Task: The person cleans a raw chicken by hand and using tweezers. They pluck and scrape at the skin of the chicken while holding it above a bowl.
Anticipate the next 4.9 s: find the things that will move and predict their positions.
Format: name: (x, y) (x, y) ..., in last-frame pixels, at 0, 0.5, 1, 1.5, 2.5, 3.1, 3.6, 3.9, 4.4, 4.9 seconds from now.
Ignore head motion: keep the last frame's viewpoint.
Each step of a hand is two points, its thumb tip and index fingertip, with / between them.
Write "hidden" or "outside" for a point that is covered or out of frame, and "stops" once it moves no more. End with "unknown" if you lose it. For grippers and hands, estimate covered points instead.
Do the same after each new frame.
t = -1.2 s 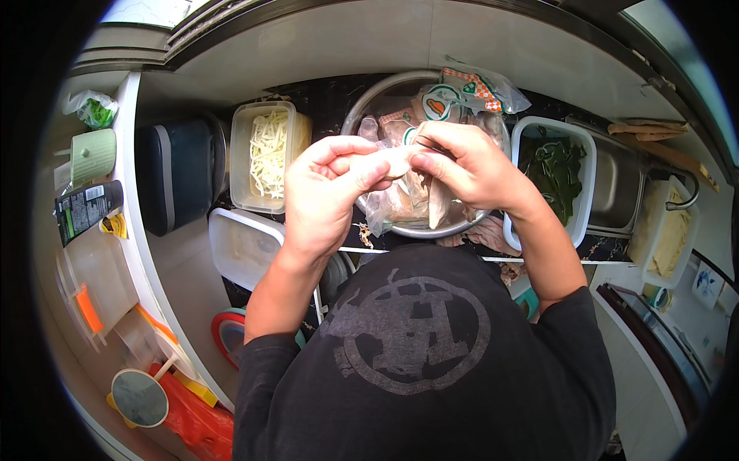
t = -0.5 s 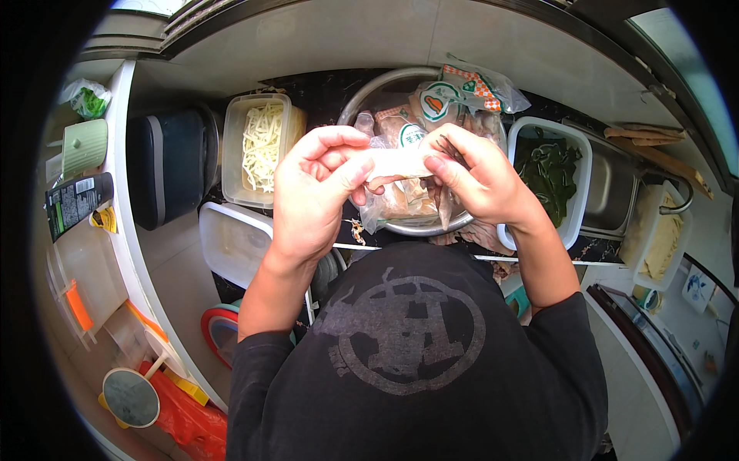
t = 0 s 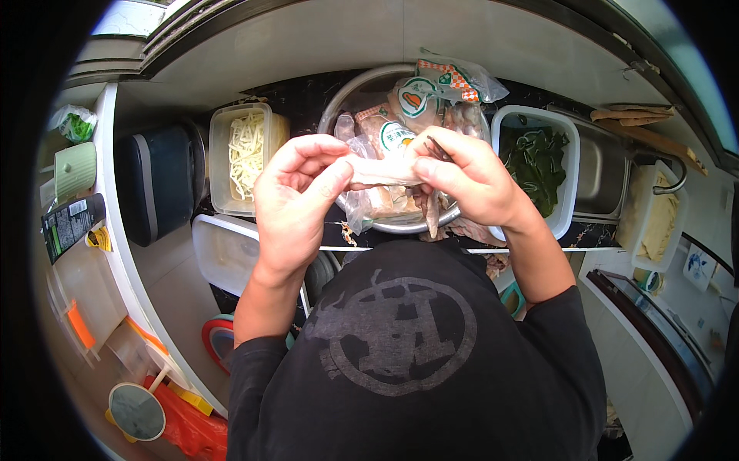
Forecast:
raw chicken: (395, 174) (394, 186) (422, 151) (423, 167) (379, 135) (398, 145) (408, 147) (411, 145) (411, 152) (409, 160)
black tweezers: (438, 148) (444, 158) (493, 101) (502, 105) (432, 111) (449, 100) (452, 106) (449, 100) (458, 97) (457, 103)
left hand: (345, 169)/(341, 145) (338, 173)/(343, 144) (430, 222)/(396, 130) (414, 154)/(426, 141) (361, 100)/(375, 89) (347, 125)/(365, 115) (380, 140)/(377, 119) (380, 136)/(388, 120) (348, 149)/(371, 137) (329, 181)/(343, 163)
right hand: (422, 172)/(412, 171) (422, 181)/(419, 179) (458, 103)/(452, 106) (458, 121)/(452, 110) (410, 133)/(408, 125) (430, 114)/(412, 107) (439, 117)/(417, 113) (437, 112)/(418, 110) (448, 114)/(425, 115) (448, 123)/(418, 116)

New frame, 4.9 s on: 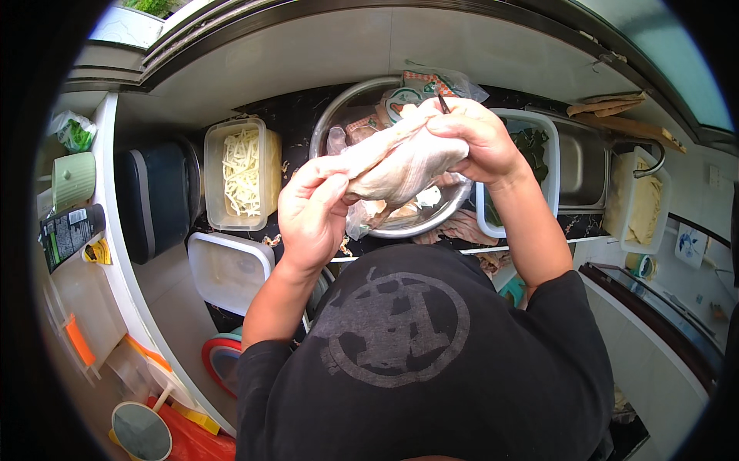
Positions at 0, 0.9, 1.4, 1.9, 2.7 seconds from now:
right hand: (437, 123)/(409, 119) (444, 126)/(422, 126) (443, 122)/(414, 120) (445, 120)/(419, 123) (449, 124)/(427, 125)

